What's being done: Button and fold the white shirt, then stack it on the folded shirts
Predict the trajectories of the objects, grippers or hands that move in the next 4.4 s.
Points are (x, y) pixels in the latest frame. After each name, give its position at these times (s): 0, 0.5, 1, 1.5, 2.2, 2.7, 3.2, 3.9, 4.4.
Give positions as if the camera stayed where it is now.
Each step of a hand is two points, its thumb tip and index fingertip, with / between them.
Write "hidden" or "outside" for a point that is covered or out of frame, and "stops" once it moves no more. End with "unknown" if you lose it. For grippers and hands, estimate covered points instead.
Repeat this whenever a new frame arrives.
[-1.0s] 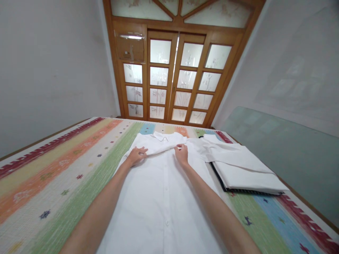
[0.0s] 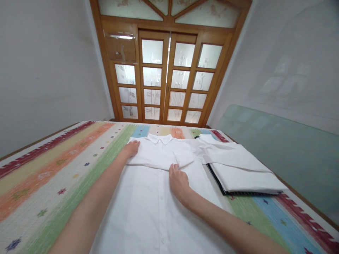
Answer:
left hand: (136, 147)/(141, 144) (136, 144)/(137, 141) (137, 147)/(138, 144) (135, 143)/(135, 142) (124, 140)/(125, 137) (132, 158)/(132, 154) (117, 161)/(118, 159) (116, 162)/(115, 163) (147, 155)/(144, 149)
right hand: (177, 176)/(171, 167) (178, 158)/(175, 153) (184, 162)/(179, 159) (176, 155)/(182, 161) (197, 150)/(195, 146) (196, 154)/(192, 151) (171, 157)/(172, 152) (172, 158)/(176, 151) (173, 158)/(172, 152)

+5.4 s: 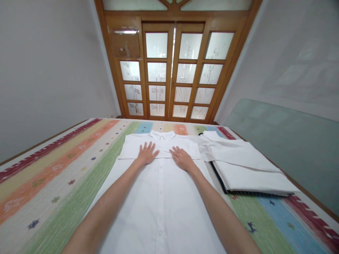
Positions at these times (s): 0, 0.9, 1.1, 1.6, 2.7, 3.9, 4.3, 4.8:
left hand: (158, 151)/(154, 144) (144, 146)/(139, 141) (142, 144)/(135, 139) (142, 144)/(143, 139) unknown

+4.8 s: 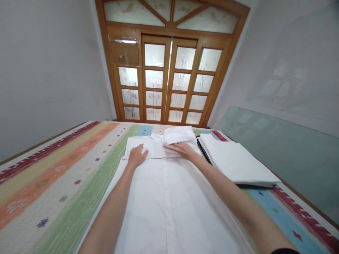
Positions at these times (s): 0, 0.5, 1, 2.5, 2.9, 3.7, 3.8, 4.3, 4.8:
left hand: (146, 151)/(143, 145) (163, 152)/(158, 144) (168, 161)/(169, 156) (151, 152)/(152, 152) (141, 151)/(137, 145) (129, 151)/(126, 143) (138, 149)/(140, 143) (157, 154)/(153, 148) unknown
right hand: (179, 148)/(166, 144) (179, 159)/(172, 151) (183, 157)/(186, 152) (185, 151)/(192, 147) (183, 147)/(189, 144) unknown

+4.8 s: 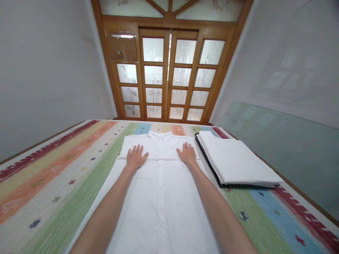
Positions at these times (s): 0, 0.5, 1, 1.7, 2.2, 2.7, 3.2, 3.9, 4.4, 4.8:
right hand: (178, 149)/(184, 144) (181, 145)/(187, 141) (180, 142)/(183, 139) (181, 141)/(190, 139) (179, 143)/(182, 138) (173, 142)/(177, 138) (169, 141)/(170, 138) stops

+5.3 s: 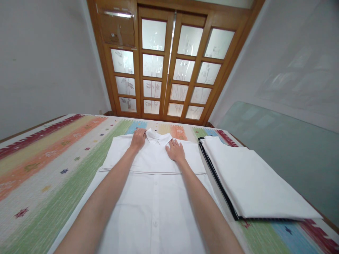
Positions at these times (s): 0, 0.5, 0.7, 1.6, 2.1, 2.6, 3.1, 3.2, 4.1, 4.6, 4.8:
left hand: (144, 134)/(147, 133) (143, 137)/(144, 140) (145, 140)/(145, 140) (137, 144)/(131, 139) (132, 143)/(124, 138) (132, 144)/(125, 139) (139, 148)/(133, 142) (138, 149)/(133, 143) stops
right hand: (167, 146)/(169, 140) (167, 146)/(169, 140) (167, 146)/(169, 140) (174, 146)/(185, 142) (180, 146)/(193, 143) (180, 147)/(192, 143) (177, 150)/(182, 145) (176, 151)/(182, 146) (174, 149)/(179, 142) (148, 144)/(150, 136) (147, 143)/(151, 136)

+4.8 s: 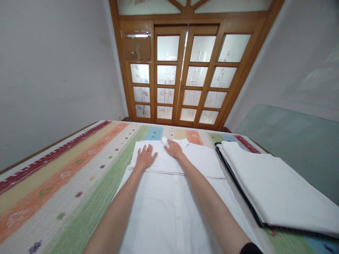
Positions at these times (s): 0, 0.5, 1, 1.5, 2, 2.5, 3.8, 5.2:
white button-up collared shirt: (177, 211) (177, 214) (177, 214) (177, 214) (177, 214) (177, 214) (175, 218) (180, 224)
left hand: (156, 153)/(153, 147) (156, 153)/(152, 146) (155, 154)/(152, 148) (154, 154)/(151, 149) (154, 162)/(150, 155) (133, 193)/(135, 178) (115, 213)/(115, 197) (108, 221)/(109, 211)
right hand: (165, 146)/(168, 140) (168, 152)/(172, 145) (196, 161)/(204, 154) (199, 164)/(205, 157) (198, 175)/(198, 164) (217, 219)/(214, 194) (242, 225)/(248, 228) (264, 235)/(257, 225)

